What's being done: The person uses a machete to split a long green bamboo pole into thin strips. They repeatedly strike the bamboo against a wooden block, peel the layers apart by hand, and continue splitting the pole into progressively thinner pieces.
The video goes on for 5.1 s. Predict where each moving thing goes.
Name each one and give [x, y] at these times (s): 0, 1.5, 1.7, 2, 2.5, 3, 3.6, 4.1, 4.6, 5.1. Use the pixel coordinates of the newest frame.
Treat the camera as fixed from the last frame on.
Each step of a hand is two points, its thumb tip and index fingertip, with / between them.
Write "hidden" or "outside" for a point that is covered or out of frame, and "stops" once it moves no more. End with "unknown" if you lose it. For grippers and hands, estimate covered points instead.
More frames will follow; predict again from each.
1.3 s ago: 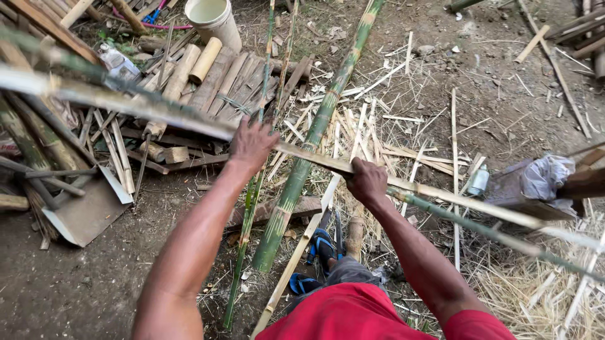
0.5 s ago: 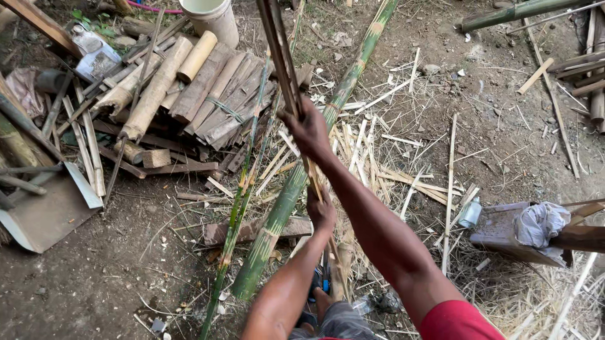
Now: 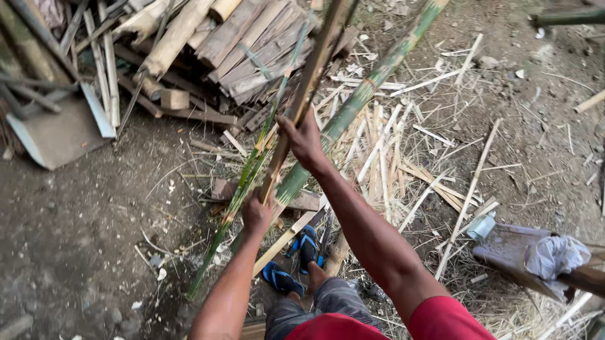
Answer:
wide green bamboo half-pole: [352, 109] [352, 109] [352, 109] [352, 109] [352, 109] [352, 109] [352, 109] [352, 109] [292, 172] [358, 104]
long split bamboo strip: [298, 113] [231, 207] [224, 213] [222, 218] [228, 219] [202, 236] [199, 242] [205, 238] [200, 221] [241, 209]
thin green bamboo strips: [257, 156] [238, 203] [233, 210] [237, 208] [219, 208] [201, 209] [216, 205] [220, 204] [210, 195] [230, 191]
brown wooden block: [267, 195] [267, 195] [267, 195] [267, 195] [267, 195] [267, 195] [267, 195] [267, 195] [267, 195] [271, 213]
left hand: [272, 190]/[266, 191] [251, 243]/[226, 230] [248, 242]/[224, 229] [241, 243]/[220, 229] [221, 241]/[206, 224] [201, 237]/[191, 224] [211, 265]/[197, 249] [207, 268]/[194, 252] [193, 248]/[177, 236] [224, 209]/[221, 201]
right hand: [281, 116]/[291, 106] [290, 249]/[289, 253] [270, 257]/[273, 264] [254, 233]/[251, 229] [249, 236]/[253, 232] [220, 232]/[219, 226] [213, 233]/[220, 226] [225, 214]/[224, 205] [261, 204]/[264, 200] [337, 209]/[338, 212]

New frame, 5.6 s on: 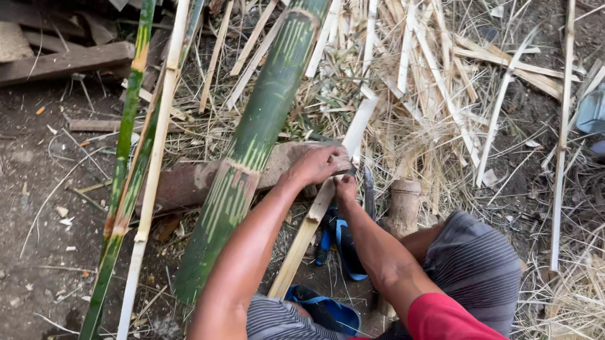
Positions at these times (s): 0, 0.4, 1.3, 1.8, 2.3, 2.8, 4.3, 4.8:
long pale bamboo slat: [317, 212] [327, 186] hidden hidden hidden hidden hidden hidden
brown wooden block: [251, 176] [232, 151] stops
left hand: [335, 164]/[337, 150] [317, 174]/[316, 161] unknown
right hand: [336, 172]/[340, 174] [361, 165]/[350, 168] unknown

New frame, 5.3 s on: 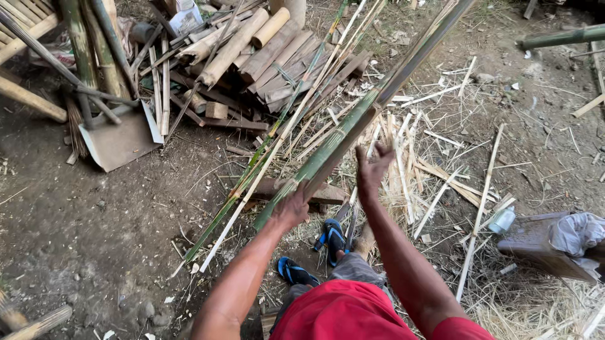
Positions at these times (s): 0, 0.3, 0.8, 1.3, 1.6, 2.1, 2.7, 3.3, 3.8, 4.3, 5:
wide green bamboo half-pole: [354, 118] [354, 118] [354, 118] [354, 118] [354, 118] [354, 118] [354, 118] [354, 118] [354, 118] [305, 175] [312, 179]
long split bamboo strip: [288, 127] [288, 127] [288, 127] [288, 127] [288, 127] [288, 127] [288, 127] [288, 127] [288, 127] [288, 127] [230, 213]
long pale bamboo slat: [326, 165] [346, 158] [308, 164] [309, 133] [294, 125] [247, 169] [226, 183] [247, 219] [242, 214] [235, 221] [222, 218]
left hand: [301, 202]/[302, 178] [293, 196]/[302, 172] [267, 153]/[271, 152] [329, 178]/[308, 156] [317, 189]/[300, 171] [256, 227]/[240, 218] [238, 220]/[219, 215] [230, 275]/[223, 269] [243, 234]/[235, 225] [230, 252]/[213, 239] [221, 240]/[207, 227]
right hand: [355, 148]/[389, 138] [365, 161]/[366, 118] [353, 178]/[355, 166] [306, 138]/[315, 138] [278, 116]/[284, 120] [235, 185]/[236, 188] [227, 147]/[234, 148] [237, 237]/[248, 229] [249, 210]/[259, 197] [262, 222]/[261, 216] [288, 238]/[291, 239]

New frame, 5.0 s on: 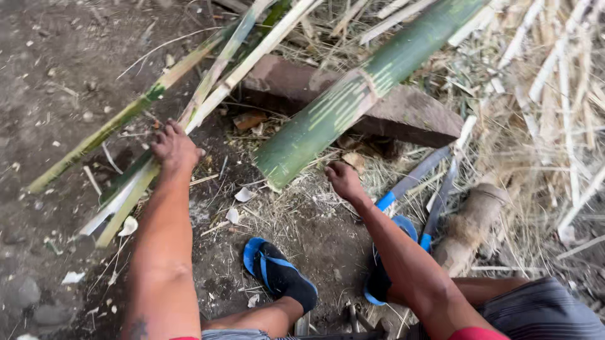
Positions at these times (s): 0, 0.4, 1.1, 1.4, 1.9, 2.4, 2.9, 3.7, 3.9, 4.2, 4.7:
wide green bamboo half-pole: [411, 47] [401, 39] [401, 26] [383, 21] outside [368, 21] [361, 21] [362, 24] [358, 21] [366, 26] [369, 23]
blue-handled machete: [411, 179] [403, 170] [426, 127] [396, 94] [354, 98] [331, 119] [202, 234] [355, 111] [343, 124] [250, 249] [330, 139]
long split bamboo strip: [222, 93] [211, 88] stops
long pale bamboo slat: [203, 94] [211, 81] stops
left hand: [198, 145]/[169, 111] [232, 143]/[264, 118] [259, 142]/[259, 143] [239, 142]/[249, 142] [242, 97]/[248, 101] [229, 140]/[232, 145] [248, 129]/[251, 130] [253, 130]/[257, 134] [255, 132]/[260, 132] [256, 129]/[260, 131] [256, 133]/[257, 124]
right hand: [329, 165]/[332, 168] [371, 176]/[390, 179] [406, 113]/[407, 117] [394, 110]/[406, 102] [375, 153]/[383, 123] [376, 137]/[367, 114] [313, 195]/[294, 187] [367, 142]/[377, 132] [360, 146]/[370, 147] [361, 154]/[360, 141] [377, 152]/[394, 151]

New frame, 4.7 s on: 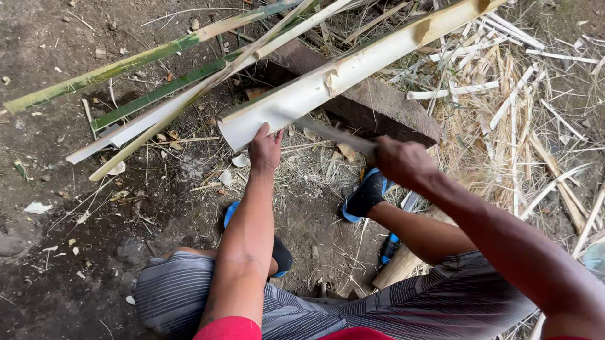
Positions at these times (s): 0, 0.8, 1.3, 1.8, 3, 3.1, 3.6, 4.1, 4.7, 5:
wide green bamboo half-pole: [378, 55] [386, 55] [379, 50] [382, 52] [338, 65] [338, 68] [299, 71] [306, 69] [303, 73] [306, 74]
blue-handled machete: [340, 137] [408, 93] [328, 153] [364, 113] [349, 115] [348, 116] [348, 108] [247, 215] [339, 140] [354, 113]
left hand: [267, 122]/[268, 115] [273, 127]/[270, 122] [264, 118]/[263, 120] [268, 117]/[268, 120] [251, 108]/[262, 115] [261, 110]/[267, 115] [221, 106]/[222, 116] [256, 108]/[255, 107] [260, 110]/[261, 110] [264, 110]/[264, 109]
right hand: [377, 156]/[390, 159] [428, 117]/[437, 115] [371, 147]/[381, 147] [387, 140]/[395, 140] [376, 145]/[379, 142] [376, 147]/[379, 145] [362, 141]/[377, 137] [341, 166]/[340, 158] [373, 141]/[386, 135] [363, 147]/[371, 155]

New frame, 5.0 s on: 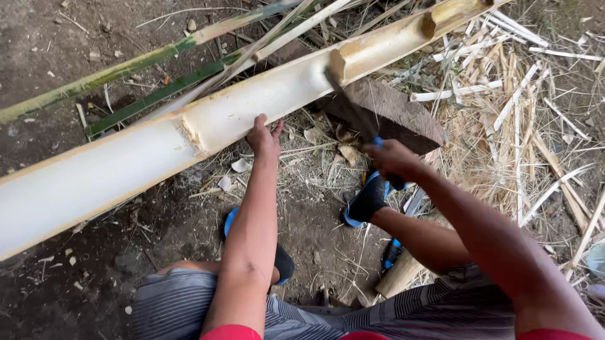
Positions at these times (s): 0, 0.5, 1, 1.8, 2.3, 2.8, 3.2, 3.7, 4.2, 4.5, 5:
wide green bamboo half-pole: [307, 77] [307, 78] [313, 88] [267, 93] [245, 103] [255, 106] [260, 101] [265, 102] [277, 109] [277, 114] [265, 99]
blue-handled machete: [357, 118] [424, 118] [423, 79] [365, 109] [344, 115] [249, 242] [336, 133] [372, 113] [312, 244] [357, 132] [355, 106]
left hand: [264, 114]/[264, 113] [265, 117]/[263, 115] [268, 126]/[263, 116] [256, 105]/[257, 109] [214, 127]/[211, 137] [249, 126]/[246, 127] [255, 122]/[256, 122] [255, 121]/[252, 119] [260, 124]/[254, 115] [262, 124]/[256, 116] [258, 124]/[257, 123]
right hand: [367, 153]/[375, 161] [423, 138]/[427, 149] [454, 113]/[461, 114] [397, 140]/[397, 133] [382, 143]/[383, 138] [347, 172]/[338, 162] [365, 162]/[371, 162] [392, 148]/[398, 153] [389, 168]/[389, 162] [420, 139]/[425, 136] [397, 143]/[405, 145]

